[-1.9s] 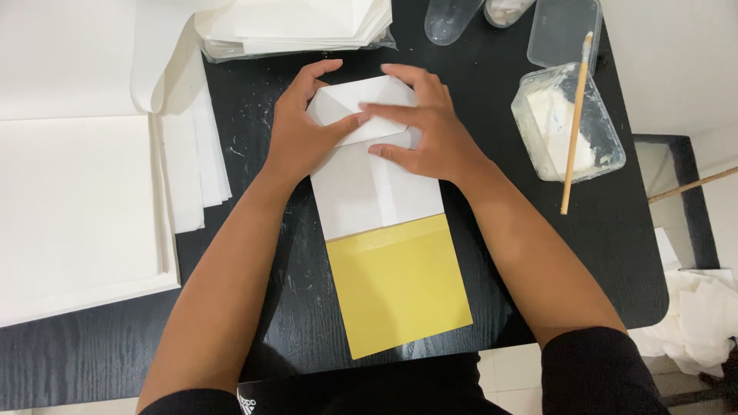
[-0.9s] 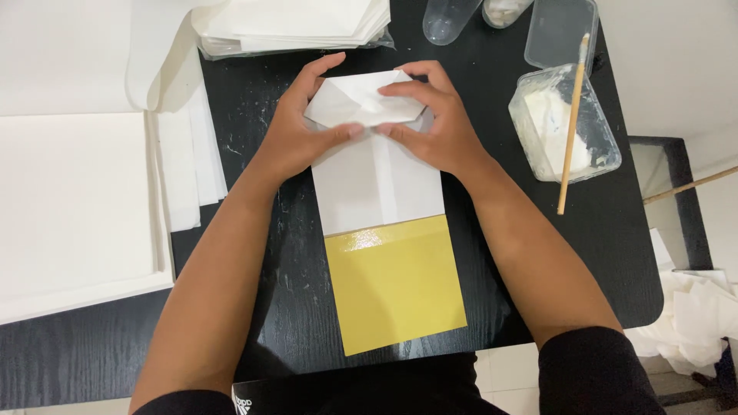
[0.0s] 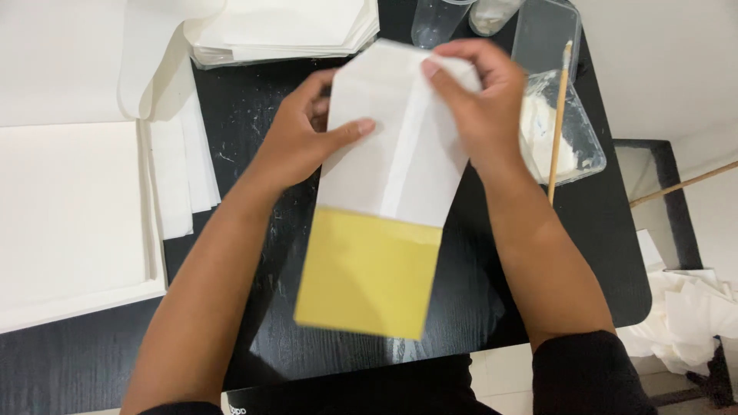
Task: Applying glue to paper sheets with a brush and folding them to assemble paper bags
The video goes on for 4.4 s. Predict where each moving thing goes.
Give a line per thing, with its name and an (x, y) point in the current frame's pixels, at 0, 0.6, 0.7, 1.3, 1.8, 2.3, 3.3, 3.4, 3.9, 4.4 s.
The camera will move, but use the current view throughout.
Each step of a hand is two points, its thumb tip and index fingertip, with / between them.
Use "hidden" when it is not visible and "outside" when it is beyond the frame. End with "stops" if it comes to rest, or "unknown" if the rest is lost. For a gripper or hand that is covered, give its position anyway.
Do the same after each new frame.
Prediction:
white paper bag: (392, 136) (402, 82) (393, 76) (501, 60) (571, 47) (379, 53) outside outside (291, 1) (293, 0)
yellow cardboard template: (376, 233) (316, 153) (310, 145) (331, 147) (357, 196) stops
left hand: (371, 126)/(357, 80) (313, 82)/(301, 83) (313, 80)/(286, 70) (323, 99)/(304, 101) (360, 153)/(337, 129) (378, 138)/(392, 84) outside outside (371, 48)/outside (381, 53)/(366, 2)
right hand: (427, 65)/(439, 55) (503, 29)/(508, 44) (491, 32)/(491, 55) (616, 2)/(609, 23) outside/(708, 7) (470, 58)/(462, 35) (371, 132)/(366, 118) (372, 134)/(367, 118) (367, 137)/(366, 120) (361, 143)/(365, 121)

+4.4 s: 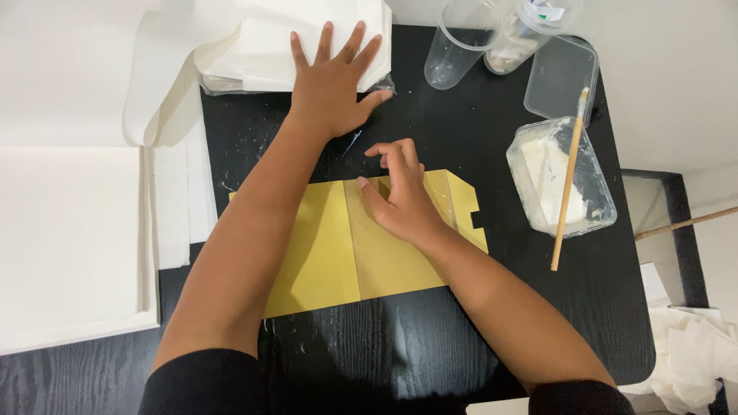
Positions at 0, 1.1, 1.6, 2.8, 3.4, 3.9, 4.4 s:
yellow cardboard template: (351, 239) (352, 239) (359, 238) (352, 204) stops
white paper sheet: hidden hidden hidden hidden (23, 98) (37, 106) (47, 111)
left hand: (389, 88)/(377, 36) (324, 207)/(318, 164) (316, 233)/(287, 197) (139, 162)/(73, 128) (73, 146)/(28, 145) (76, 144)/(34, 146) (8, 150)/outside
right hand: (363, 181)/(368, 158) (418, 184)/(441, 155) (394, 186)/(421, 141) (282, 207)/(274, 179) (84, 109)/(112, 75) (82, 101)/(129, 76) (88, 120)/(108, 88)

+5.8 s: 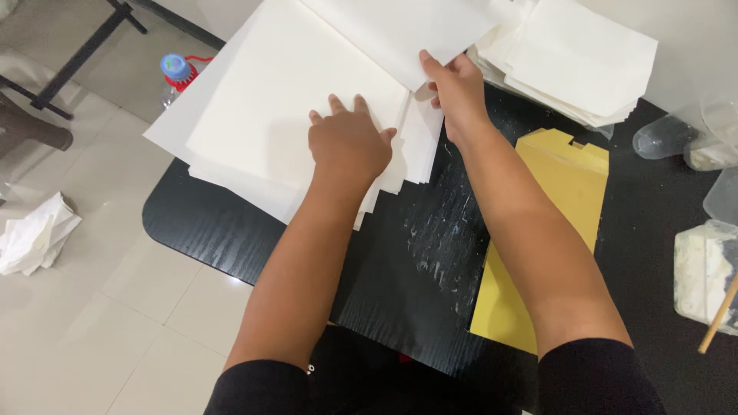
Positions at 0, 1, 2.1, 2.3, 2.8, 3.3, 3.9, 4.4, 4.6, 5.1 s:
white paper sheet: (404, 32) (557, 164) (577, 166) (580, 169) (567, 176) (565, 173) (554, 186) (547, 181) (547, 176) (560, 187)
left hand: (390, 130)/(354, 95) (482, 90)/(474, 103) (527, 111)/(513, 109) (523, 116)/(505, 105) (477, 117)/(472, 80) (418, 93)/(395, 59) (436, 113)/(400, 65) (416, 111)/(397, 73) (412, 102)/(391, 67) (466, 107)/(442, 72)
right hand: (423, 53)/(430, 62) (677, 119)/(687, 114) (650, 219)/(664, 206) (651, 222)/(675, 209) (625, 229)/(700, 204) (628, 229)/(657, 201) (582, 234)/(606, 205) (592, 236)/(597, 205) (596, 235)/(596, 206) (602, 233)/(593, 210)

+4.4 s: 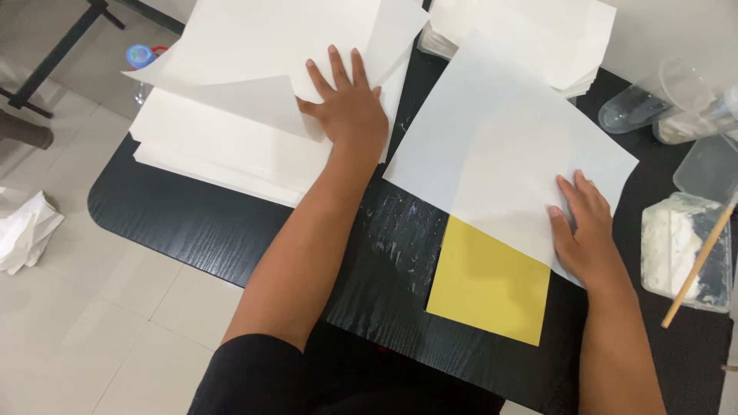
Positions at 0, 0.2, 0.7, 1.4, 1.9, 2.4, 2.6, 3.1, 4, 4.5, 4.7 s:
white paper sheet: (507, 156) (507, 151) (517, 161) (521, 167) (524, 168) (535, 161) (539, 151) (566, 164) (557, 192) (544, 196) (538, 191)
left hand: (373, 88)/(352, 50) (369, 80)/(346, 44) (421, 82)/(395, 46) (464, 143)/(450, 90) (458, 106)/(464, 97) (461, 86)/(459, 86) (458, 79)/(454, 80) (499, 138)/(499, 94) (518, 161)/(513, 137) (537, 177)/(505, 124) (525, 172)/(502, 122)
right hand: (555, 210)/(560, 180) (559, 210)/(559, 181) (563, 207)/(555, 184) (559, 207)/(562, 182) (570, 201)/(601, 174) (599, 197)/(654, 176) (611, 196)/(662, 176) (645, 195)/(651, 191) (615, 200)/(634, 175) (609, 199)/(614, 171) (596, 198)/(607, 171)

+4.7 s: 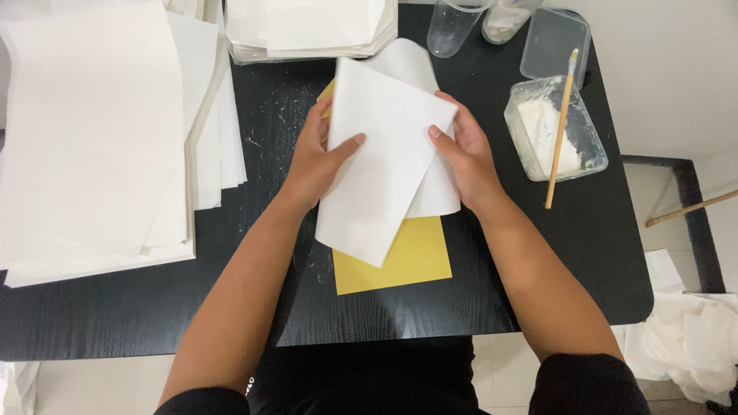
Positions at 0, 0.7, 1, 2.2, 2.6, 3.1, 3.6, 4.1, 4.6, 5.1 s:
yellow cardboard template: (406, 251) (406, 251) (406, 251) (374, 178) (320, 147) (267, 148) (264, 144) (275, 134) (311, 144) (357, 173)
white paper sheet: (386, 144) (391, 136) (387, 131) (517, 91) (499, 91) (457, 116) (429, 119) (438, 134) (452, 94) (367, 79)
left hand: (359, 134)/(329, 98) (360, 131)/(347, 103) (352, 133)/(323, 109) (327, 103)/(331, 99) (258, 45)/(260, 42) (208, 2)/outside outside outside/(215, 0) (262, 20)/(258, 3) (324, 83)/(327, 82)
right hand: (430, 128)/(435, 99) (434, 129)/(444, 100) (433, 126)/(431, 111) (550, 81)/(550, 77) (546, 83)/(547, 89) (517, 94)/(502, 115) (446, 119)/(448, 118) (484, 135)/(483, 88) (400, 154)/(405, 109) (430, 135)/(432, 106)

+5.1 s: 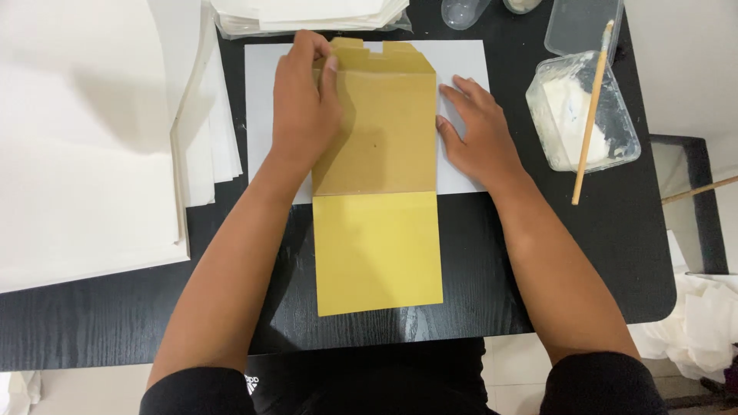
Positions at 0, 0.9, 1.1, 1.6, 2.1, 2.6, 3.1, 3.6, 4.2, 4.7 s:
white paper sheet: (447, 98) (447, 98) (447, 98) (447, 98) (447, 98) (447, 98) (447, 98) (447, 98) (447, 98) (377, 59)
left hand: (324, 64)/(328, 62) (312, 80)/(313, 86) (314, 83)/(314, 88) (321, 87)/(321, 91) (321, 89)/(321, 92) (325, 90)/(324, 92) (326, 90)/(325, 90) (325, 88)/(326, 90) (391, 128)/(379, 90) (391, 143)/(380, 93)
right hand: (442, 120)/(444, 87) (442, 116)/(436, 87) (442, 116)/(433, 89) (442, 117)/(433, 89) (442, 116)/(434, 88) (441, 116)/(433, 88) (442, 116)/(433, 88) (443, 115)/(434, 87) (441, 117)/(438, 86) (446, 115)/(464, 74)

